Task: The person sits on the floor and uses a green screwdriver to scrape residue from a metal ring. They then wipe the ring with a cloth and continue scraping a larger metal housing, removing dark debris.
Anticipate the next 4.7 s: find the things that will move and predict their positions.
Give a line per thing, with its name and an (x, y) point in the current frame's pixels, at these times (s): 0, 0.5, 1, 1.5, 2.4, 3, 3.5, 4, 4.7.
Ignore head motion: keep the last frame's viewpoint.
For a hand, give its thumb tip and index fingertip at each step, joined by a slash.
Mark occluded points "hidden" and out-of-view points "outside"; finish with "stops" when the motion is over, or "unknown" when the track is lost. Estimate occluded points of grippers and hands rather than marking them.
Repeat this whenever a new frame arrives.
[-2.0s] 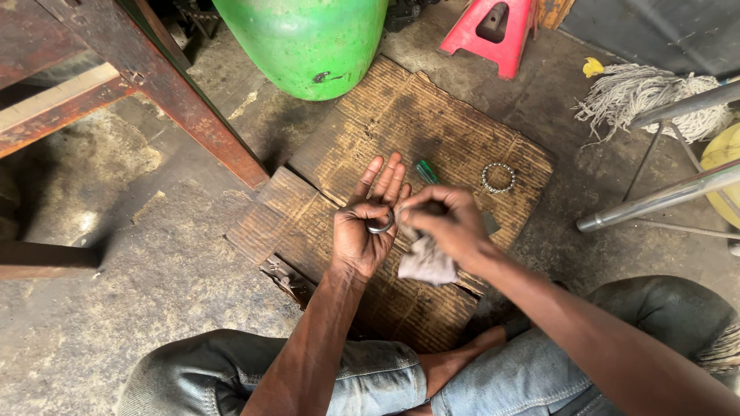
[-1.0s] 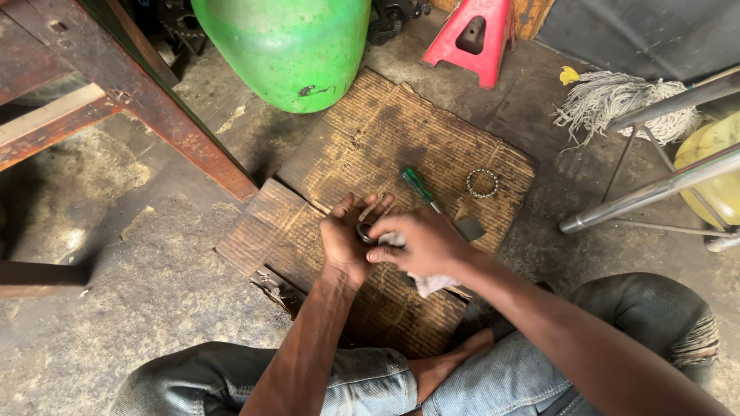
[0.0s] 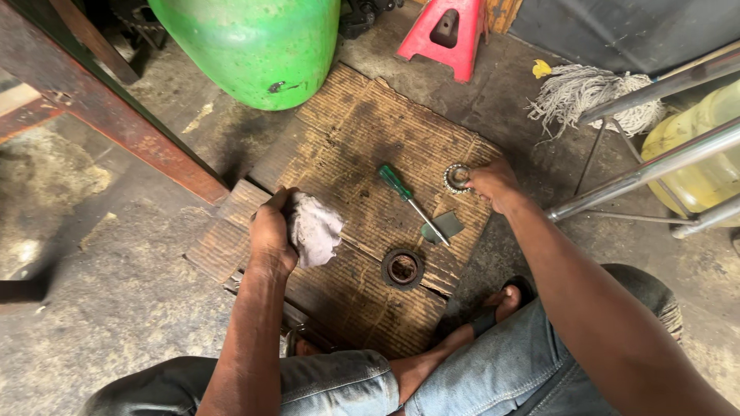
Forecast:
dirty pale cloth: (314, 229) (318, 212) (319, 325) (355, 321) stops
dark round metal housing: (402, 268) (402, 268) (394, 223) (394, 199) (329, 203) (342, 207) (361, 217) (368, 225) (378, 235)
green-handled screwdriver: (413, 202) (413, 202) (413, 202) (413, 202) (413, 202) (409, 186) (412, 137) (411, 137) (402, 146)
left hand: (286, 188)/(301, 190) (299, 183)/(305, 185) (357, 311)/(342, 307) (415, 302)/(415, 287) (302, 192)/(347, 195) (330, 204)/(354, 191) (379, 246)/(358, 193) (382, 255)/(366, 200) (392, 264)/(378, 211)
right hand: (470, 177)/(469, 181) (405, 287)/(388, 236) (394, 234)/(386, 219) (416, 170)/(391, 193) (391, 182)/(405, 213) (415, 191)/(414, 204) (390, 177)/(392, 167) (384, 185)/(388, 174) (386, 198)/(385, 189)

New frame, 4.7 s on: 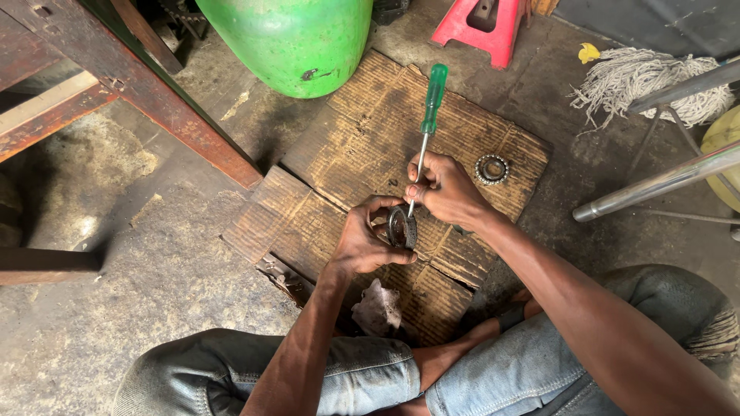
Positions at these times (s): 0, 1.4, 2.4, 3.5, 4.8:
dark round metal housing: (400, 229) (394, 229) (390, 222) (385, 214) (373, 223)
green-handled screwdriver: (425, 138) (420, 142) (436, 142) (461, 119) (434, 159)
left hand: (414, 258)/(402, 203) (406, 255)/(402, 202) (400, 245)/(394, 194) (397, 243)/(388, 195) (382, 224)/(371, 212)

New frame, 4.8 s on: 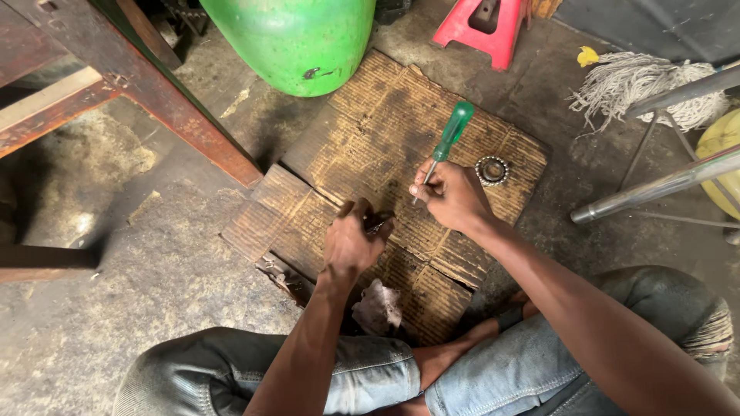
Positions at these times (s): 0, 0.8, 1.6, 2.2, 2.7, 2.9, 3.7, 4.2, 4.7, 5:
green-handled screwdriver: (437, 159) (437, 156) (408, 182) (428, 159) (427, 163) (406, 182) (414, 187) (427, 175) (409, 193) (417, 196)
right hand: (419, 195)/(422, 187) (402, 175)/(403, 174) (398, 184)/(395, 181) (406, 178)/(402, 177) (408, 188)/(401, 183) (406, 194)/(397, 190) (412, 206)/(403, 199) (401, 188)/(398, 191) (407, 207)/(397, 202) (397, 201)/(394, 201)

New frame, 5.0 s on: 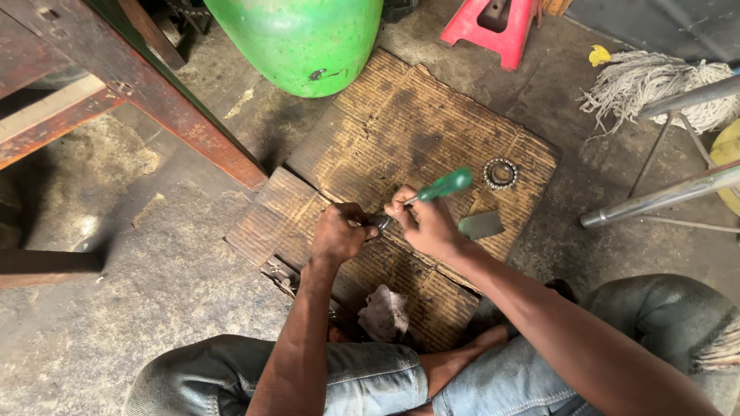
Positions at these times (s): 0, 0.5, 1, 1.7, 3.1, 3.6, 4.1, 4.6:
green-handled screwdriver: (421, 196) (403, 175) (408, 170) (414, 156) (415, 172) (405, 185) (416, 169) (402, 194)
right hand: (400, 201)/(397, 201) (388, 210)/(402, 204) (403, 207)/(414, 201) (406, 176)/(397, 176) (400, 192)/(396, 194) (402, 195)/(395, 195) stops

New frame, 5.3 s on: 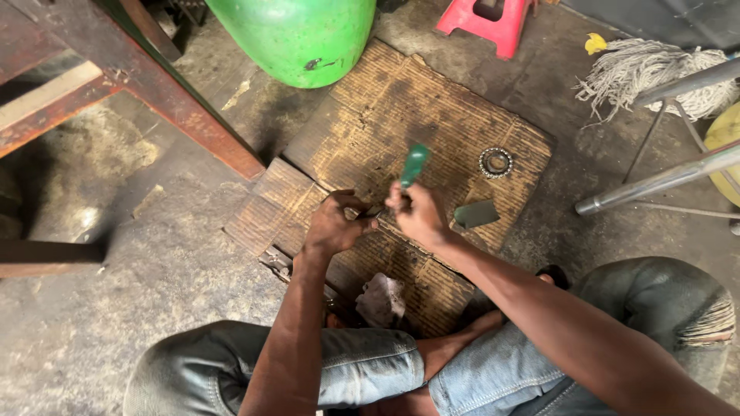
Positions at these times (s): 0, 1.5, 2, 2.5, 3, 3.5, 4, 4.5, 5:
dark round metal housing: (369, 214) (364, 219) (361, 219) (363, 220) (352, 226) stops
green-handled screwdriver: (406, 181) (405, 183) (409, 168) (403, 178) (395, 177) (382, 206) (417, 161) (394, 194) (407, 185)
left hand: (381, 224)/(374, 213) (362, 231)/(360, 217) (358, 234)/(356, 219) (367, 234)/(357, 214) (358, 218)/(345, 215) (360, 214)/(334, 211) (362, 216)/(318, 212) (362, 221)/(320, 213) (356, 214)/(326, 207)
right hand: (403, 192)/(399, 192) (388, 194)/(386, 195) (391, 193)/(390, 196) (389, 195)/(387, 195) (381, 195)/(376, 195) (387, 214)/(379, 213) (395, 189)/(395, 193) (385, 206)/(385, 209) (390, 202)/(387, 202)

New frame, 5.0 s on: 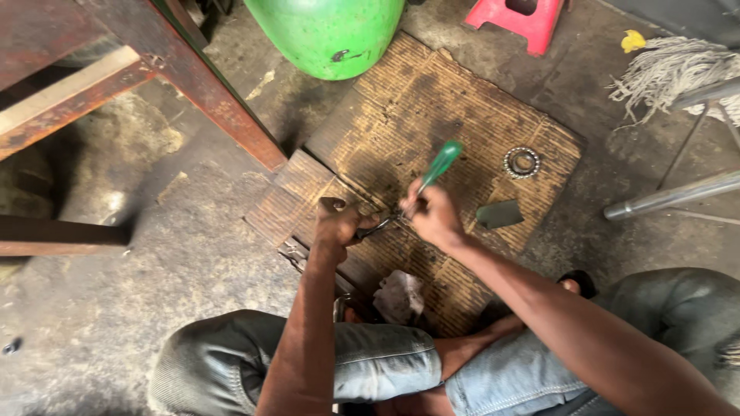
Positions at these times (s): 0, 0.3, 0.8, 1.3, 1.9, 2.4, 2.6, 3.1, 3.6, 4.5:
green-handled screwdriver: (425, 183) (424, 178) (445, 154) (426, 160) (442, 154) (432, 158) (420, 183) (438, 157) (442, 164) (445, 166)
left hand: (372, 209)/(342, 201) (376, 211)/(339, 207) (370, 211)/(342, 203) (373, 216)/(329, 205) (365, 209)/(342, 205) (370, 217)/(331, 206) (369, 214)/(339, 205) (374, 221)/(334, 205) (356, 207)/(356, 215) (392, 211)/(321, 192)
right hand: (407, 200)/(404, 199) (408, 192)/(406, 192) (415, 187)/(412, 185) (407, 189)/(404, 186) (407, 180)/(409, 184) (409, 185)/(406, 187) (404, 201)/(399, 199) (411, 187)/(413, 187) (418, 188)/(422, 187) (423, 192)/(430, 194)

